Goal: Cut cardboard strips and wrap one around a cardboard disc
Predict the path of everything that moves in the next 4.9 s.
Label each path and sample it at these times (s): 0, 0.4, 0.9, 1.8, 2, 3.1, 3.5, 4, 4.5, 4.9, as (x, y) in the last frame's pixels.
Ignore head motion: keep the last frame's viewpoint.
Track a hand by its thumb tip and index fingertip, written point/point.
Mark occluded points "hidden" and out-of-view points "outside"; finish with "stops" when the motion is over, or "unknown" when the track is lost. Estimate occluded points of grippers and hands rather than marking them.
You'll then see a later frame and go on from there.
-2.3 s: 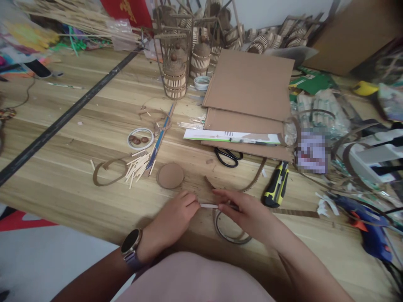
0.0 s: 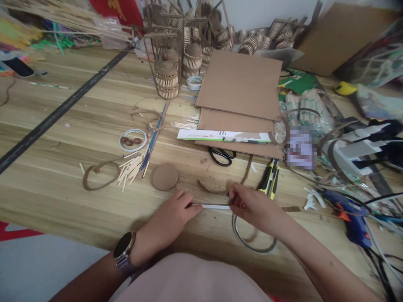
long cardboard strip with white tape: (229, 207) (229, 207) (230, 207) (228, 207) (228, 210) (228, 216) (228, 217) (228, 216) (227, 217) (231, 217)
thin roll of double-sided tape: (254, 232) (254, 231) (255, 232) (250, 230) (260, 232) (288, 242) (290, 245) stops
left hand: (193, 208)/(200, 209) (194, 209)/(201, 209) (192, 209)/(204, 208) (218, 214)/(217, 213) (215, 218)/(214, 216) (207, 224)/(210, 221) (207, 223)/(209, 222) (209, 222)/(210, 223) (207, 223)/(209, 224) (227, 226)/(226, 228)
right hand: (237, 206)/(231, 200) (236, 205)/(232, 202) (236, 206)/(232, 204) (234, 206)/(231, 206) (239, 210)/(238, 213) (257, 221)/(261, 226) (259, 219)/(260, 224) stops

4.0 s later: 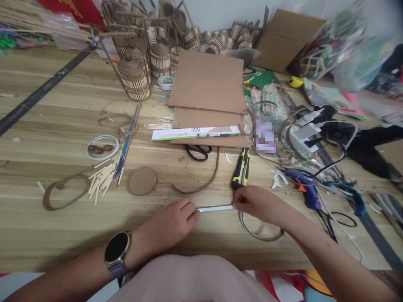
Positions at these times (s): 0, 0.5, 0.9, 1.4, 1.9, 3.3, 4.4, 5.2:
long cardboard strip with white tape: (209, 208) (209, 208) (213, 208) (214, 207) (210, 205) (227, 205) (218, 202) (222, 207)
thin roll of double-sided tape: (261, 222) (261, 223) (260, 223) (259, 222) (258, 223) (270, 219) (268, 215) (267, 222)
left hand: (191, 217)/(193, 218) (190, 218)/(192, 219) (209, 217)/(208, 219) (206, 212)/(203, 215) (227, 211)/(222, 209) (217, 211)/(224, 207) (188, 189)/(194, 180) (141, 165)/(138, 167)
right hand: (236, 204)/(238, 209) (238, 204)/(238, 209) (237, 204)/(237, 208) (237, 204)/(237, 208) (236, 204)/(237, 208) (252, 202)/(251, 207) (245, 197)/(252, 198) (238, 188)/(234, 186)

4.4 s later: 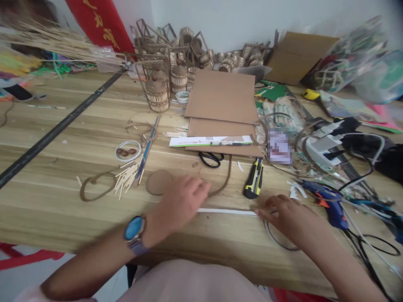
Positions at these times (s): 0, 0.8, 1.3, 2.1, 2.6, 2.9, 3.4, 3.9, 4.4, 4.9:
long cardboard strip with white tape: (230, 211) (235, 212) (228, 211) (225, 208) (235, 210) (240, 211) (249, 212) (251, 210) (246, 212) (240, 210)
round cardboard disc: (159, 181) (159, 181) (247, 206) (229, 204) (240, 206) (240, 206) (241, 205) (236, 202) (227, 200) (215, 195)
left hand: (201, 192)/(207, 185) (162, 166)/(159, 168) (209, 222)/(207, 207) (223, 205)/(225, 205) (238, 210)/(244, 208) (237, 209)/(242, 209) (241, 211)/(241, 210) (240, 212)/(241, 213) (217, 191)/(219, 188) (204, 191)/(202, 192)
right hand: (259, 208)/(266, 209) (251, 194)/(247, 192) (243, 206)/(237, 204) (231, 211)/(224, 212) (232, 209)/(230, 217) (232, 208)/(234, 220) (256, 216)/(251, 208) (271, 213)/(267, 215) (268, 213)/(263, 214) (271, 214)/(265, 218)

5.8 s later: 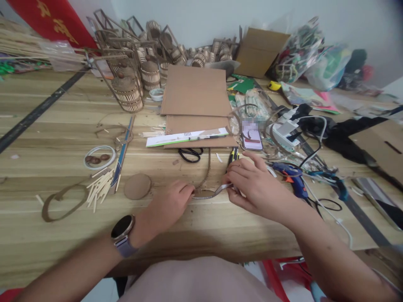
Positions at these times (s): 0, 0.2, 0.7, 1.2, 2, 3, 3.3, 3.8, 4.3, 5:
long cardboard strip with white tape: (208, 197) (205, 196) (207, 196) (209, 193) (152, 193) (150, 181) (153, 180) (137, 180) (125, 190) (109, 177)
thin roll of double-sided tape: (242, 180) (230, 181) hidden hidden (223, 186) (223, 179) (221, 182) (230, 186) (213, 191) (213, 191)
black scissors: (190, 154) (190, 154) (190, 154) (190, 154) (190, 154) (190, 154) (190, 154) (190, 154) (190, 153) (207, 171)
left hand: (191, 192)/(191, 197) (191, 192)/(193, 198) (191, 191)/(201, 197) (195, 187)/(201, 195) unknown
right hand: (227, 183)/(227, 187) (219, 184)/(218, 188) (217, 186)/(211, 187) (218, 182)/(212, 185) (215, 187)/(216, 189) (221, 182)/(221, 185) (220, 186)/(224, 190) (223, 202)/(223, 206) (197, 158)/(196, 161) (208, 175)/(208, 160)

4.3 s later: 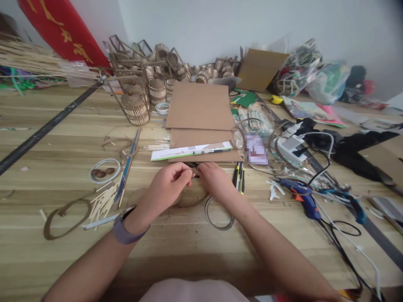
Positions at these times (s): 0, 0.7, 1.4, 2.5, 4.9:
long cardboard strip with white tape: (129, 210) (115, 199) (140, 209) (148, 207) (215, 180)
black scissors: (194, 168) (212, 188) (220, 208) (222, 213) (264, 203)
left hand: (190, 171)/(189, 181) (195, 186)/(199, 183) (197, 184)/(200, 192) (205, 195)/(208, 203) unknown
right hand: (201, 173)/(200, 176) (213, 192)/(212, 176) (205, 220)/(209, 195) (206, 223)/(208, 203) (255, 175)/(258, 182)

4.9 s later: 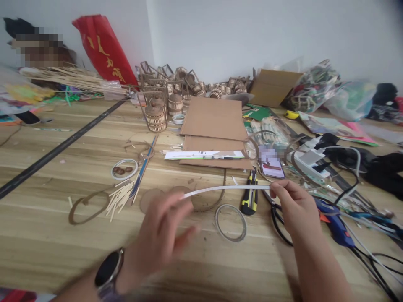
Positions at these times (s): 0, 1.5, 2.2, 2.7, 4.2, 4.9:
long cardboard strip with white tape: (227, 187) (275, 235) (280, 241) (267, 238) (270, 244) (271, 239)
right hand: (270, 184)/(273, 192) (213, 216)/(209, 208) (212, 218)/(209, 211) (213, 220)/(206, 219) (217, 220)/(212, 213) (213, 221)/(213, 218)

